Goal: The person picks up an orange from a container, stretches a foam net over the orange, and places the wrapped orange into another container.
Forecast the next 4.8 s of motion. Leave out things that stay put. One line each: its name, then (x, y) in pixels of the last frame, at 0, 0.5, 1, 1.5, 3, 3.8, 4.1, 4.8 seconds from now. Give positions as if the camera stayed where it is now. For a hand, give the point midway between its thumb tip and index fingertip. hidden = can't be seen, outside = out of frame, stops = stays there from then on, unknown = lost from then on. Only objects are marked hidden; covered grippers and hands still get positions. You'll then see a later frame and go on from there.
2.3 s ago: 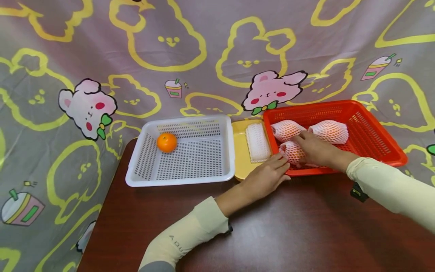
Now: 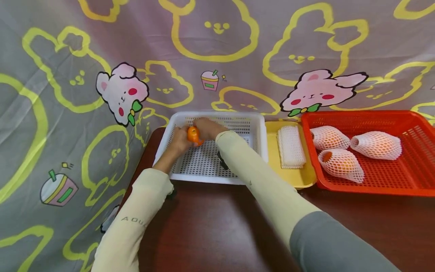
orange: (194, 134) (213, 127) (275, 165) (308, 218) (295, 221) (294, 220) stops
white foam net sleeve: (291, 146) (291, 146) (291, 146) (291, 146) (291, 146) (293, 135) (292, 134) (290, 132)
left hand: (193, 135) (211, 127) (272, 166) (305, 216) (293, 220) (292, 218) (291, 217) (291, 214)
right hand: (196, 134) (214, 126) (276, 167) (311, 219) (287, 158) (290, 139) (290, 137) (289, 128)

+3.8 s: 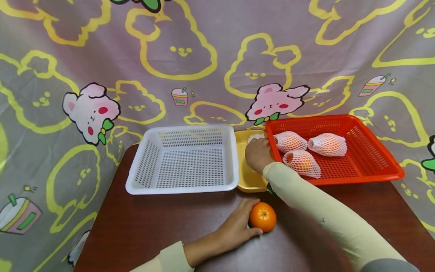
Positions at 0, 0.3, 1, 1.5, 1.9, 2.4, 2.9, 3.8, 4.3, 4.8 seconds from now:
white foam net sleeve: (256, 140) (256, 140) (252, 137) (248, 135) (262, 171) (262, 180) (253, 176) (263, 187) (263, 190) (270, 191)
left hand: (261, 216) (261, 215) (261, 212) (258, 192) (249, 166) (255, 172) (252, 167) (253, 174) (261, 187) (250, 175)
right hand: (256, 145) (256, 143) (255, 135) (247, 137) (257, 167) (257, 176) (264, 174) (258, 179) (266, 179) (273, 190)

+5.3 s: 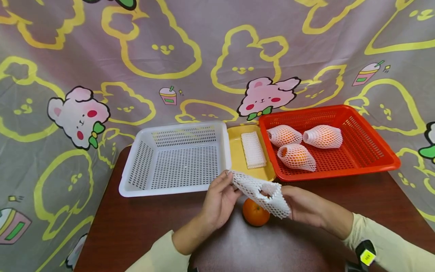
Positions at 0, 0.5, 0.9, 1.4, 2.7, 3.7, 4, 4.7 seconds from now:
orange: (256, 212) (256, 212) (256, 212) (256, 211) (256, 210) (251, 204) (256, 198) (259, 189)
white foam net sleeve: (262, 194) (262, 195) (257, 207) (255, 210) (256, 210) (251, 206) (256, 201) (259, 192)
left hand: (235, 174) (243, 185) (238, 195) (239, 203) (249, 201) (243, 190) (244, 187) (252, 184)
right hand: (267, 192) (281, 178) (270, 197) (265, 200) (261, 193) (263, 201) (259, 198) (265, 192)

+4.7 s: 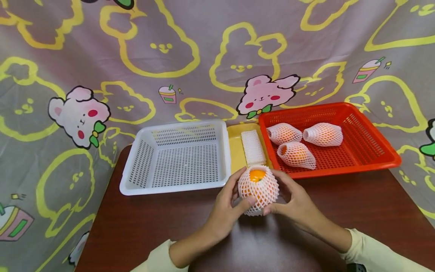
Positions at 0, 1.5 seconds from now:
orange: (258, 187) (324, 141)
white foam net sleeve: (258, 190) (325, 141)
left hand: (250, 182) (276, 173)
right hand: (264, 190) (320, 148)

